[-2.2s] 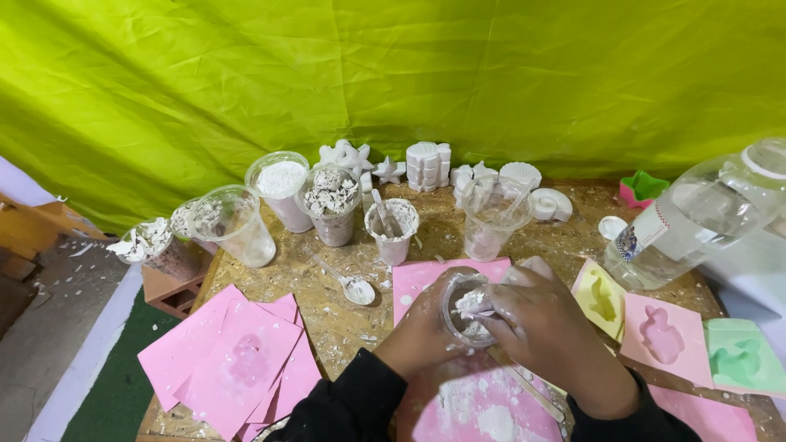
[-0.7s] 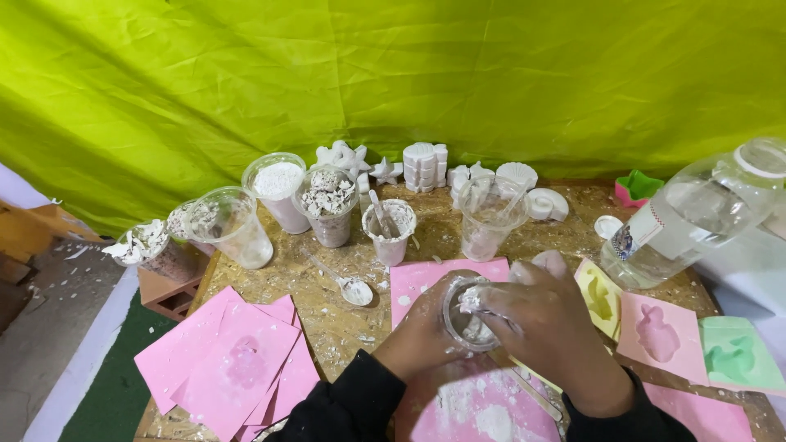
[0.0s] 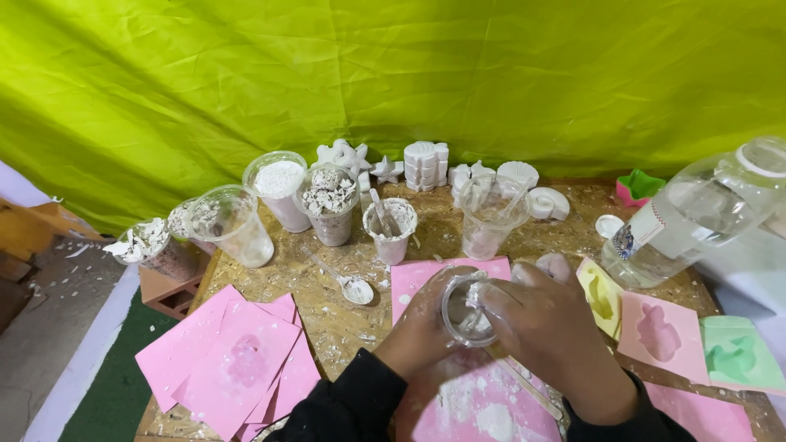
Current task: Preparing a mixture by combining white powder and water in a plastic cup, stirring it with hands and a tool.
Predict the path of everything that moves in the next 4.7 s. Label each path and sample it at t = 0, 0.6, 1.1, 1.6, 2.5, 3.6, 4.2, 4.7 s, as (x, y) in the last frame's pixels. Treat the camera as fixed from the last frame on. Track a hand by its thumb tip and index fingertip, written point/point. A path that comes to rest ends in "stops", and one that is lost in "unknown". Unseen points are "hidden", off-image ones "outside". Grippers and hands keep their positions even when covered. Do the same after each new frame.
left hand: (494, 332)/(487, 276) (494, 335)/(483, 275) (487, 325)/(471, 264) (488, 331)/(472, 266) (489, 324)/(482, 282) (490, 335)/(476, 278) (491, 338)/(478, 273) (492, 330)/(483, 277)
right hand: (494, 302)/(488, 294) (480, 315)/(477, 310) (485, 308)/(485, 293) (489, 305)/(488, 303) (507, 308)/(494, 306) (486, 330)/(480, 314) (496, 309)/(493, 299) (508, 303)/(515, 296)

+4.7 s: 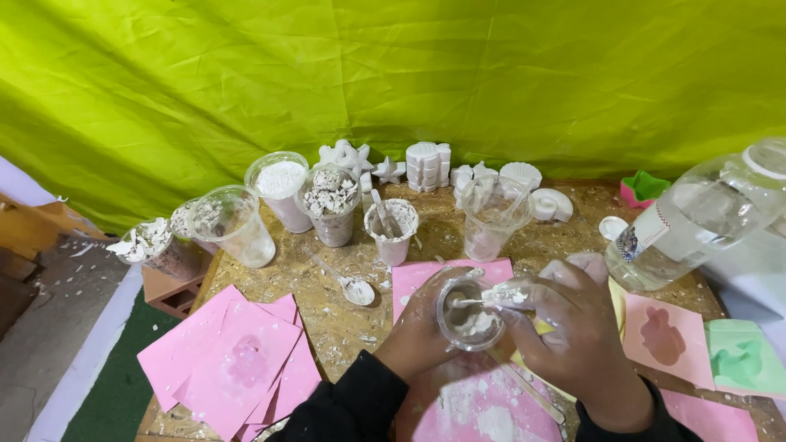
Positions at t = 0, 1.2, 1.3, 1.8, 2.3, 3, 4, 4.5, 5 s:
plaster-coated stirring tool: (485, 303) (480, 318) (478, 321) (480, 318) (482, 324) (481, 314) (484, 315) (481, 314) (477, 320)
left hand: (493, 331)/(484, 278) (493, 337)/(484, 280) (495, 340)/(488, 282) (492, 345)/(483, 278) (491, 343)/(479, 280) (490, 333)/(479, 276) (492, 336)/(479, 278) (489, 339)/(479, 282) (493, 347)/(480, 283)
right hand: (509, 304)/(516, 297) (490, 318)/(482, 311) (489, 323)/(477, 312) (480, 312)/(479, 314) (482, 319)/(482, 318) (507, 315)/(508, 304) (491, 314)/(486, 306) (492, 319)/(486, 309) (486, 322)/(476, 311)

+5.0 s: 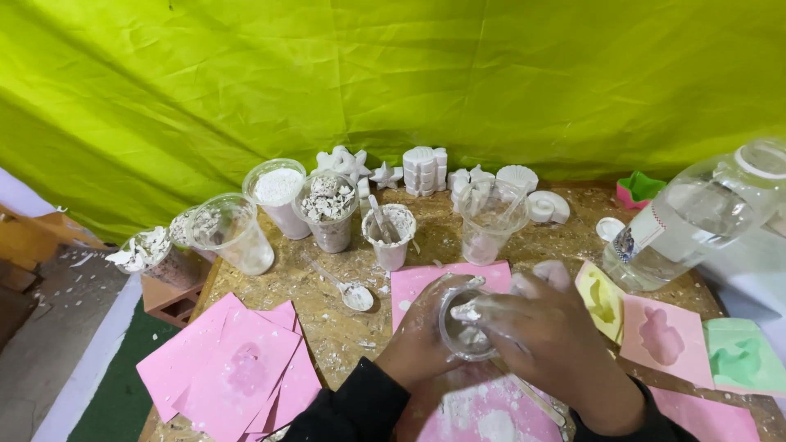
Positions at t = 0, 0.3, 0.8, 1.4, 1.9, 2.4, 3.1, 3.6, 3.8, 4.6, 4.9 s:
clear plastic mixing cup: (467, 324) (466, 322) (466, 323) (468, 320) (467, 316) (459, 293) (457, 289) (434, 300) (450, 317) (473, 337) (474, 336)
plaster-coated stirring tool: (476, 323) (475, 323) (477, 326) (482, 312) (471, 305) (484, 280) (472, 278) (455, 291) (472, 323) (519, 359) (512, 361)
pink silicone mold: (663, 339) (663, 339) (663, 339) (663, 339) (663, 339) (663, 339) (670, 330) (515, 348) (485, 371) (482, 394) (482, 394)
left hand: (493, 350)/(479, 285) (484, 346)/(469, 281) (492, 346)/(478, 285) (487, 334)/(475, 278) (495, 344)/(482, 271) (479, 321)/(448, 264) (481, 327)/(450, 256) (458, 312)/(442, 268) (461, 321)/(450, 279) (457, 314)/(474, 294) (455, 307)/(469, 297)
right hand: (485, 325)/(475, 313) (492, 330)/(483, 321) (486, 322)/(474, 314) (495, 313)/(486, 307) (495, 311)/(480, 303) (640, 311)/(661, 291) (659, 370)/(649, 334) (538, 397)/(527, 377) (502, 408)/(487, 382) (522, 372)/(544, 372) (515, 376)/(520, 365)

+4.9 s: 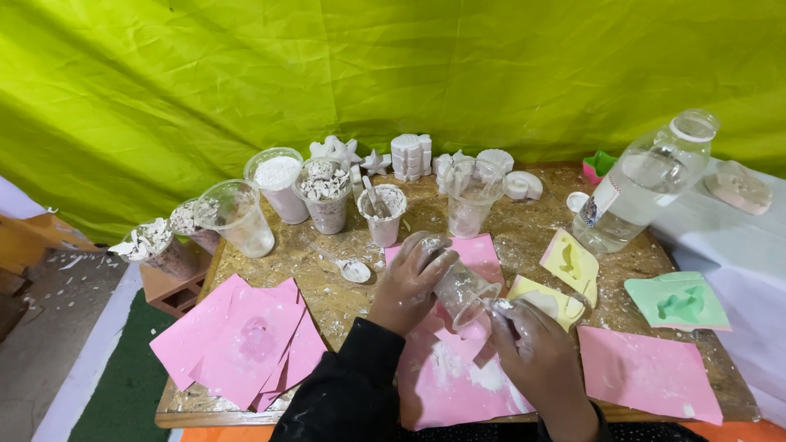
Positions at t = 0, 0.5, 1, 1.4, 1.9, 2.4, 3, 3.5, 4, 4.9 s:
plaster-coated stirring tool: (494, 307) (497, 307) (498, 301) (505, 301) (506, 305) (493, 310) (506, 301) (514, 298) (523, 303) (504, 326)
left hand: (442, 267)/(454, 255) (449, 267)/(456, 260) (433, 260)/(451, 254) (437, 259)/(452, 255) (432, 261)/(452, 258) (429, 261)/(449, 255) (428, 260)/(449, 256) (433, 257)/(448, 253) (426, 262)/(444, 248) (451, 280)/(451, 266)
right hand: (496, 319)/(500, 310) (501, 315)/(507, 313) (504, 311)/(504, 298) (510, 312)/(508, 300) (514, 314)/(507, 307) (493, 318)/(491, 307) (516, 311)/(513, 302) (532, 310)/(529, 300) (552, 318)/(548, 302) (507, 339)/(502, 343)

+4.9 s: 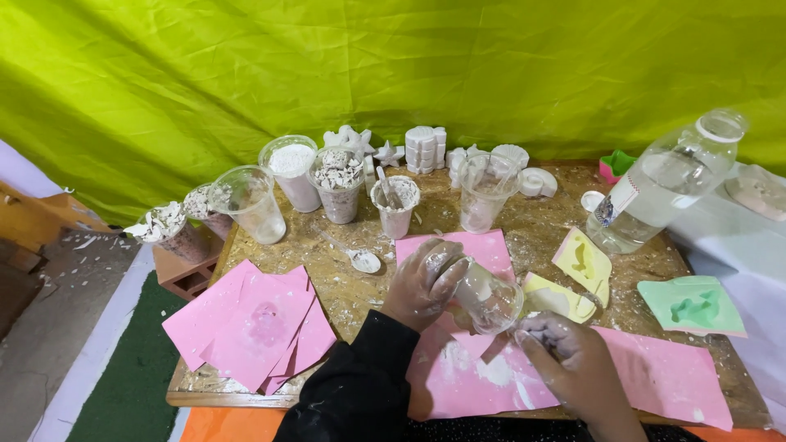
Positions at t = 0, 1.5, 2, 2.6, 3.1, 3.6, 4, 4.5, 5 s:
clear plastic mixing cup: (485, 297) (484, 299) (483, 297) (474, 295) (467, 288) (463, 279) stops
plaster-coated stirring tool: (516, 325) (528, 303) (525, 308) (531, 316) (525, 326) (501, 328) (496, 324) (523, 311) (494, 297)
left hand: (464, 276)/(466, 263) (448, 272)/(460, 261) (441, 271)/(459, 257) (450, 271)/(454, 252) (437, 263)/(445, 244) (426, 262)/(441, 238) (442, 263)/(438, 235) (442, 257)/(434, 230) (445, 268)/(440, 233)
right hand: (518, 339)/(513, 342) (541, 317)/(538, 306) (535, 319)/(536, 306) (557, 333)/(562, 315) (558, 345)/(559, 331) (536, 344)/(532, 332) (525, 342)/(519, 330) (560, 332)/(566, 328) (496, 309)/(496, 293)

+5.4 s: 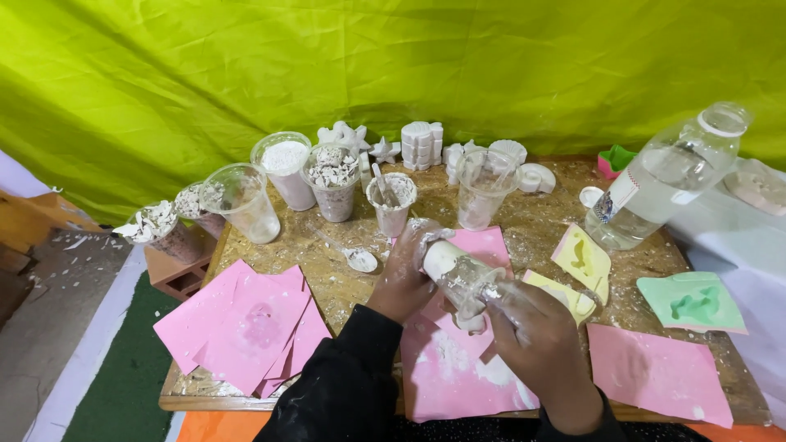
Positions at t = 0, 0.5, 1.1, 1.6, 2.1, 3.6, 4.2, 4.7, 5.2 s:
clear plastic mixing cup: (458, 275) (469, 279) (470, 278) (479, 288) (477, 286) (476, 301) (475, 301) (473, 298) (466, 287)
plaster-coated stirring tool: (488, 301) (515, 301) (507, 301) (517, 302) (507, 313) (517, 314) (528, 321) (531, 313) (532, 313)
left hand: (445, 266)/(443, 231) (446, 264)/(445, 236) (443, 261)/(438, 232) (447, 263)/(452, 240) (448, 256)/(449, 241) (448, 268)/(465, 265) (446, 266)/(466, 264) (450, 271)/(459, 254) (434, 263)/(446, 243)
right hand: (490, 308)/(493, 299) (518, 307)/(521, 305) (516, 312)/(517, 299) (522, 312)/(523, 304) (512, 326)/(514, 322) (537, 319)/(527, 317) (550, 330)/(546, 327) (556, 325)/(552, 322) (561, 323)/(557, 317)

